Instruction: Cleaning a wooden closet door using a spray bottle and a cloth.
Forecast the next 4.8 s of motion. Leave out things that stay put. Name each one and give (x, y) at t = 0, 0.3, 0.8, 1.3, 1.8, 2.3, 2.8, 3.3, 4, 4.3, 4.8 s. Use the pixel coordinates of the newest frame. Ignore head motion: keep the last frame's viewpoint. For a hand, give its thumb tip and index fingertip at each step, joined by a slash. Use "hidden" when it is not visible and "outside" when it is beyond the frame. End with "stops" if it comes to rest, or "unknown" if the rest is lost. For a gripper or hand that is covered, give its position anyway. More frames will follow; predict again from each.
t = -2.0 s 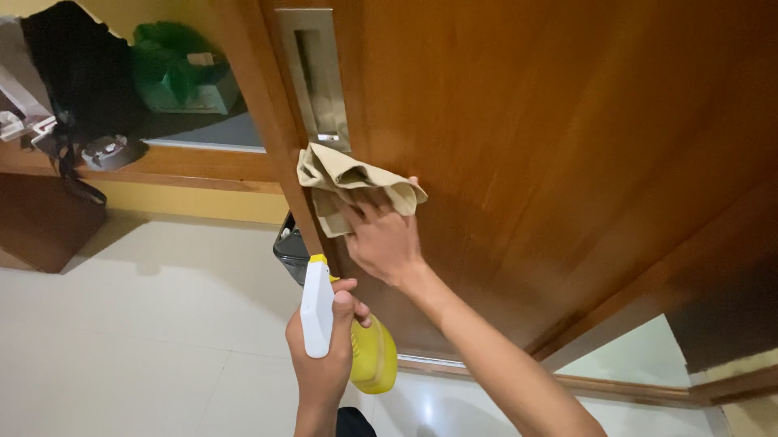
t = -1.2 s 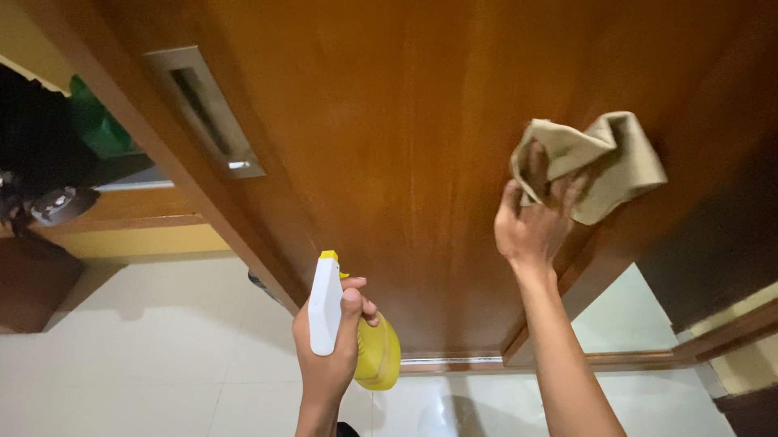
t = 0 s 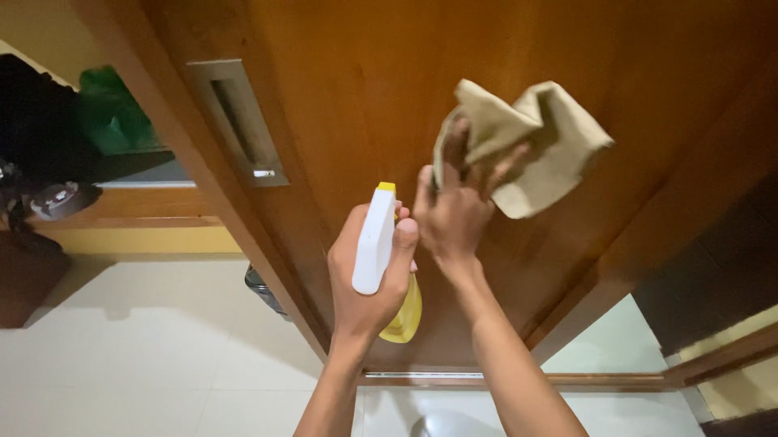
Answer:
yellow spray bottle with white head: (394, 289) (340, 307) (310, 323) (400, 300) (445, 281) (365, 309) (314, 329) (353, 324) (423, 313) (399, 309) (343, 321)
beige cloth: (523, 146) (353, 129) (358, 137) (645, 132) (670, 159) (460, 127) (298, 134) (472, 109) (721, 116) (636, 78) (311, 89)
left hand: (409, 219)/(405, 212) (341, 235)/(343, 219) (303, 254)/(310, 239) (409, 230)/(408, 222) (449, 215)/(442, 203) (367, 248)/(362, 231) (308, 275)/(298, 258) (349, 270)/(339, 252) (422, 262)/(416, 237) (399, 262)/(391, 240) (342, 276)/(338, 254)
right hand: (425, 167)/(446, 140) (327, 192)/(329, 159) (344, 192)/(335, 156) (546, 160)/(586, 131) (555, 169)/(607, 132) (386, 165)/(396, 135) (281, 187)/(275, 146) (423, 150)/(430, 112) (617, 125)/(629, 104) (507, 86)/(558, 39) (289, 151)/(282, 110)

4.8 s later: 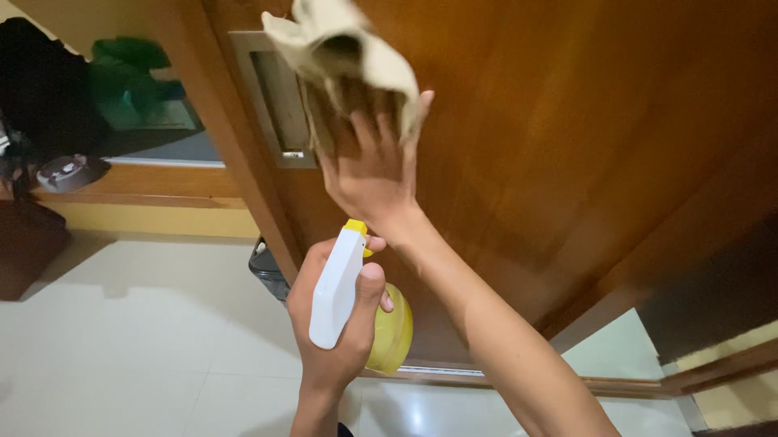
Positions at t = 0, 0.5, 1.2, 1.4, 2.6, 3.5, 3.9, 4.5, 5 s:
yellow spray bottle with white head: (378, 318) (383, 324) (452, 308) (450, 313) (377, 326) (488, 312) (538, 311) (549, 278) (540, 267)
beige cloth: (346, 67) (430, 110) (742, 162) (704, 165) (443, 154) (706, 185) (649, 187) (563, 172) (591, 178)
left hand: (378, 270)/(373, 246) (383, 273)/(376, 247) (455, 261)/(447, 240) (450, 263)/(443, 239) (374, 278)/(365, 255) (491, 263)/(482, 241) (552, 261)/(549, 237) (630, 212)/(594, 219) (617, 210)/(600, 178)
right hand: (317, 134)/(316, 88) (397, 157)/(396, 121) (638, 175)/(631, 167) (584, 169)/(603, 151) (413, 198)/(412, 161) (612, 198)/(604, 214) (548, 205)/(539, 209) (516, 247)/(516, 238) (509, 272)/(535, 233)

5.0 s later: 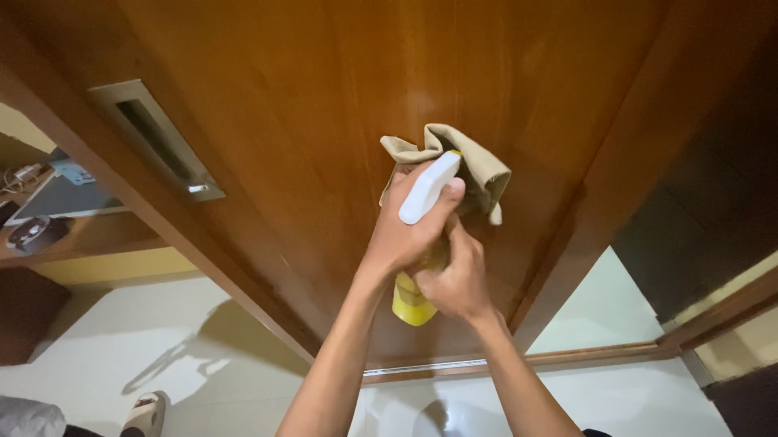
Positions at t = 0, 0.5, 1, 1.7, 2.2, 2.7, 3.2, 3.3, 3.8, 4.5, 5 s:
yellow spray bottle with white head: (422, 255) (472, 218) (470, 215) (505, 230) (507, 245) (490, 258) (496, 262) (493, 264) (472, 253) (499, 268) (500, 269)
beige cloth: (459, 164) (444, 184) (430, 184) (433, 186) (438, 176) (436, 171) (434, 173) (430, 175) (416, 173) (429, 179) (424, 174)
left hand: (464, 192)/(456, 164) (392, 178)/(377, 153) (387, 180)/(383, 177) (460, 217)/(468, 180) (453, 194)/(466, 170) (455, 194)/(477, 175) (449, 198)/(459, 163) (448, 200)/(453, 161) (438, 213)/(441, 165) (454, 213)/(467, 183) (444, 213)/(450, 170)
right hand: (404, 264)/(422, 224) (454, 184)/(464, 181) (441, 175)/(456, 172) (492, 187)/(498, 179) (505, 202)/(512, 211) (489, 213)/(496, 222) (501, 218)/(503, 227) (498, 220)/(501, 228) (479, 209)/(480, 222) (511, 229)/(512, 237) (513, 231)/(510, 239)

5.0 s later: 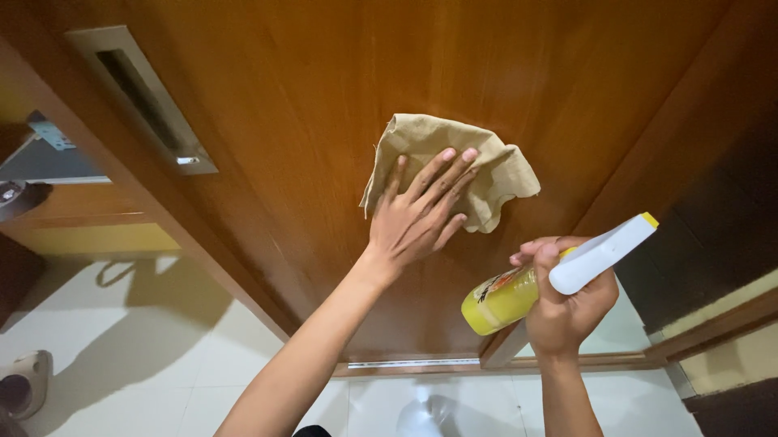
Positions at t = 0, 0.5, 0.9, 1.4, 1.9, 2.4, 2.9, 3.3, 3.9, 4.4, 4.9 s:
yellow spray bottle with white head: (526, 283) (483, 273) (454, 226) (377, 222) (269, 283) (207, 329) (203, 323) (264, 309) (350, 295) (348, 307) (261, 327)
beige cloth: (447, 169) (445, 172) (430, 158) (443, 170) (473, 184) (338, 169) (280, 165) (372, 155) (597, 150) (530, 170) (341, 187)
left hand: (463, 213)/(477, 168) (453, 217)/(474, 172) (455, 228)/(449, 153) (370, 157)/(365, 158) (229, 239)/(231, 236) (168, 303)/(163, 293) (163, 295)/(137, 302) (230, 276)/(210, 265) (330, 256)/(290, 221) (335, 271)/(320, 230) (249, 301)/(228, 260)
right hand: (546, 243)/(540, 251) (479, 221)/(476, 216) (426, 186)/(449, 165) (410, 220)/(439, 156) (396, 157)/(462, 123) (277, 176)/(273, 135) (241, 200)/(202, 156) (341, 184)/(316, 139) (541, 167)/(578, 122) (464, 182)/(492, 143) (301, 217)/(286, 181)

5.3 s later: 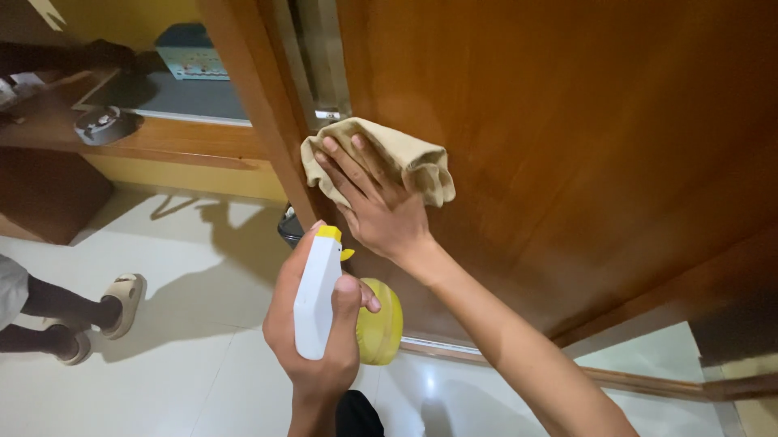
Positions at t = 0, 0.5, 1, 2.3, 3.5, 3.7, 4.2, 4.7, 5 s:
yellow spray bottle with white head: (361, 311) (395, 306) (437, 291) (365, 322) (467, 312) (448, 312) (385, 318) (390, 321) (437, 319)
beige cloth: (379, 164) (441, 176) (708, 200) (386, 176) (699, 222) (590, 216) (397, 203) (435, 203) (540, 199)
left hand: (351, 282)/(327, 234) (390, 270)/(371, 225) (435, 253)/(420, 207) (363, 283)/(355, 253) (461, 271)/(460, 245) (443, 274)/(443, 248) (375, 287)/(366, 258) (387, 287)/(380, 258) (435, 283)/(430, 253)
right hand: (336, 194)/(320, 153) (419, 210)/(407, 164) (633, 215)/(671, 178) (350, 212)/(331, 170) (604, 223)/(659, 197) (515, 225)/(549, 196) (365, 232)/(350, 196) (407, 226)/(386, 195) (497, 224)/(489, 190)

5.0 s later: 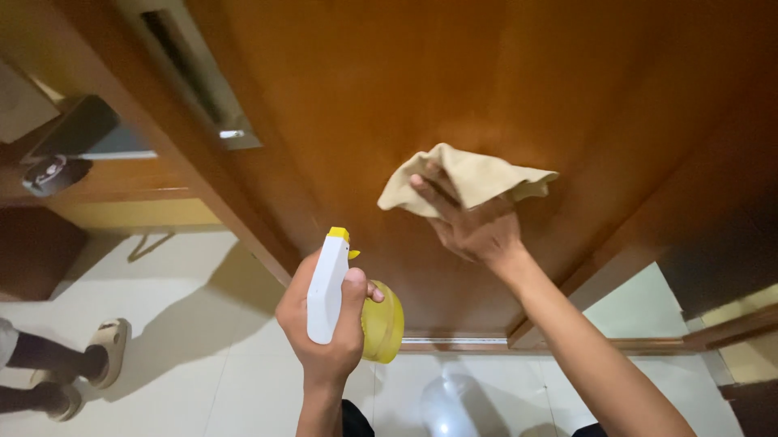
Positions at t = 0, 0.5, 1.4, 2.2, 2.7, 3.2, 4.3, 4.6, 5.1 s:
yellow spray bottle with white head: (363, 312) (428, 298) (308, 328) (315, 344) (376, 320) (386, 300) (395, 299) (385, 318) (387, 318)
beige cloth: (464, 180) (622, 159) (393, 146) (378, 163) (524, 147) (532, 150) (637, 114) (637, 127) (652, 127)
left hand: (356, 278)/(350, 249) (419, 257)/(415, 231) (297, 302)/(288, 269) (304, 311)/(294, 277) (368, 271)/(359, 240) (384, 250)/(338, 210) (389, 251)/(385, 225) (382, 272)/(377, 246) (391, 265)/(379, 243)
right hand: (432, 210)/(413, 179) (577, 180)/(588, 143) (342, 171)/(351, 129) (358, 200)/(325, 165) (489, 180)/(484, 139) (497, 190)/(498, 147) (561, 143)/(595, 104) (560, 147)/(595, 109) (570, 160)/(606, 117)

